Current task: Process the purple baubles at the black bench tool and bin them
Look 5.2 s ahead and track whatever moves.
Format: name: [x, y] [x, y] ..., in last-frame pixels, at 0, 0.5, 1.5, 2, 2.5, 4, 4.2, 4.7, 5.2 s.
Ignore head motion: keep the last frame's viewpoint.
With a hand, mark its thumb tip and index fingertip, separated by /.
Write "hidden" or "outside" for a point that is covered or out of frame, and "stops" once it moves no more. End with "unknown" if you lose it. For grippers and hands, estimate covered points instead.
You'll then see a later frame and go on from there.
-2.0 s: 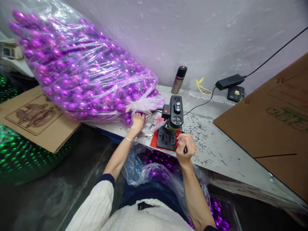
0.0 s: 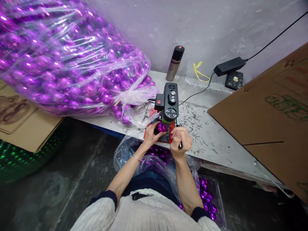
left hand: [166, 132]/[161, 123] [166, 132]/[161, 123] [165, 133]/[161, 124] [155, 137]/[156, 129] [139, 106]/[138, 100] [163, 136]/[161, 125] [164, 134]/[161, 123] stops

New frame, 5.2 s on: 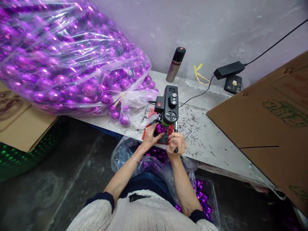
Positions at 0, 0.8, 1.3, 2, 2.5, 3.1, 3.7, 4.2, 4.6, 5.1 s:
shiny purple bauble: hidden hidden hidden hidden hidden [135, 111] [144, 126] [145, 127] [155, 127] [158, 127]
black drill press lever: [176, 146] [175, 145] [185, 143] [179, 146] [179, 146] [177, 145] [178, 146] [179, 146] [181, 145] [182, 145]
left hand: [163, 133]/[160, 123] [164, 133]/[160, 123] [162, 138]/[158, 126] [120, 114]/[109, 113] [138, 112]/[140, 110] [137, 116]/[137, 108] [143, 124]/[146, 123] [141, 123]/[148, 126] [157, 130]/[153, 123] [161, 133]/[158, 123]
right hand: [172, 140]/[168, 142] [173, 141]/[168, 144] [181, 130]/[174, 139] [177, 135]/[171, 141] [176, 135]/[170, 141] [175, 136]/[169, 142] [175, 136]/[169, 141] [176, 135]/[170, 141] [177, 134]/[171, 140] [178, 133]/[172, 139]

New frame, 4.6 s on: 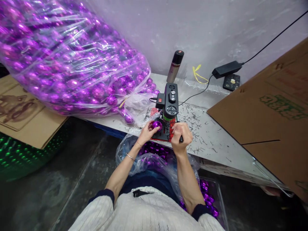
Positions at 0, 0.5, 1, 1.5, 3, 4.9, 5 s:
shiny purple bauble: [157, 125] [160, 125] [162, 126] [163, 126] [163, 126] hidden hidden
black drill press lever: [181, 138] [182, 137] [181, 138] [179, 139] [176, 139] [182, 130] [182, 130]
large plastic sack of purple baubles: [72, 62] [72, 62] [72, 62] [72, 62] [72, 62] [46, 45] [48, 47]
left hand: [159, 128]/[155, 121] [163, 130]/[160, 121] [165, 131]/[161, 120] [165, 132]/[162, 121] [165, 131]/[162, 121] [115, 96]/[103, 90] [114, 93]/[104, 87]
right hand: [177, 127]/[172, 134] [178, 127]/[172, 133] [178, 127]/[173, 133] [176, 130]/[171, 135] [175, 133]/[170, 137] [128, 73]/[126, 62] [128, 73]/[126, 62]

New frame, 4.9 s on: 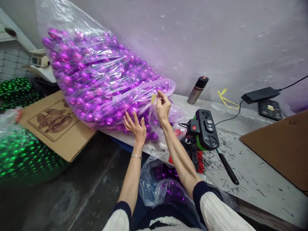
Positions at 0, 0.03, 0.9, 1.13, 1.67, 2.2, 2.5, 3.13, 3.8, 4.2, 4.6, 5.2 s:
shiny purple bauble: hidden hidden [170, 143] [170, 143] [171, 143] [183, 174] [189, 175] [178, 158] [186, 151] [187, 150] stops
black drill press lever: [229, 169] [229, 169] [229, 169] [229, 169] [229, 169] [229, 169] [229, 169] [229, 169] [229, 169] [229, 169] [219, 176] [214, 175]
large plastic sack of purple baubles: [105, 82] [105, 83] [107, 85] [126, 97] stops
open clear plastic bag: [166, 185] [166, 185] [166, 185] [166, 185] [181, 194] [184, 195] stops
left hand: [143, 117]/[132, 111] [142, 115]/[133, 109] [136, 127]/[129, 118] [153, 151]/[154, 142] [175, 144]/[170, 137] [183, 185]/[182, 173] [185, 175]/[182, 162] [177, 157]/[174, 153] [189, 156]/[184, 145] [190, 158]/[183, 144] stops
right hand: [157, 98]/[156, 89] [157, 98]/[156, 89] [144, 121]/[144, 113] [154, 145]/[149, 137] [180, 196]/[173, 190] [185, 180]/[183, 169] [186, 179]/[189, 168] [191, 184]/[188, 175] [195, 193]/[189, 185] [218, 177]/[240, 170] [213, 165]/[206, 168] [209, 168]/[203, 168]

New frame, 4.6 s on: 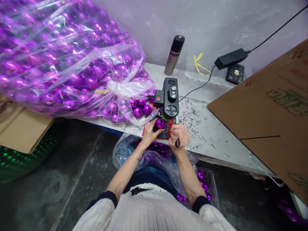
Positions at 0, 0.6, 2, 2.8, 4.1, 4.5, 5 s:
shiny purple bauble: [147, 110] [147, 110] [150, 121] [161, 123] [162, 123] [159, 147] hidden
left hand: [164, 130]/[158, 119] [164, 129]/[159, 119] [154, 125]/[149, 114] [164, 129]/[159, 117] [163, 129]/[159, 118] [159, 151]/[158, 141] [154, 181]/[157, 181]
right hand: [174, 132]/[169, 135] [173, 135]/[169, 136] [176, 129]/[170, 134] [175, 129]/[170, 134] [175, 131]/[170, 136] [179, 126]/[172, 132] [177, 128]/[170, 133]

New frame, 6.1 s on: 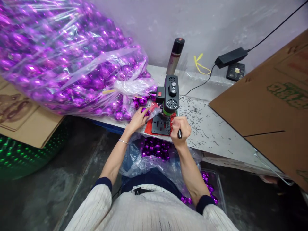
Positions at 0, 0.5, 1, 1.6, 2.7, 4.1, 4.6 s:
shiny purple bauble: [145, 112] [148, 119] [159, 120] [163, 120] [162, 121] hidden hidden
shiny purple bauble: [143, 101] [143, 101] [143, 101] [143, 101] [143, 101] [151, 117] [161, 118]
black drill press lever: [180, 133] [180, 132] [180, 132] [179, 133] [178, 134] [183, 129] [186, 127]
left hand: [148, 116]/[149, 107] [145, 117]/[147, 114] [161, 124]/[156, 116] [165, 126]/[160, 116] [165, 125]/[161, 116] [151, 115]/[150, 112] [163, 124]/[158, 115]
right hand: [176, 122]/[171, 128] [176, 121]/[171, 127] [176, 122]/[171, 127] [175, 123]/[171, 129] [176, 123]/[171, 129] [179, 117]/[173, 125] [180, 113]/[176, 123]

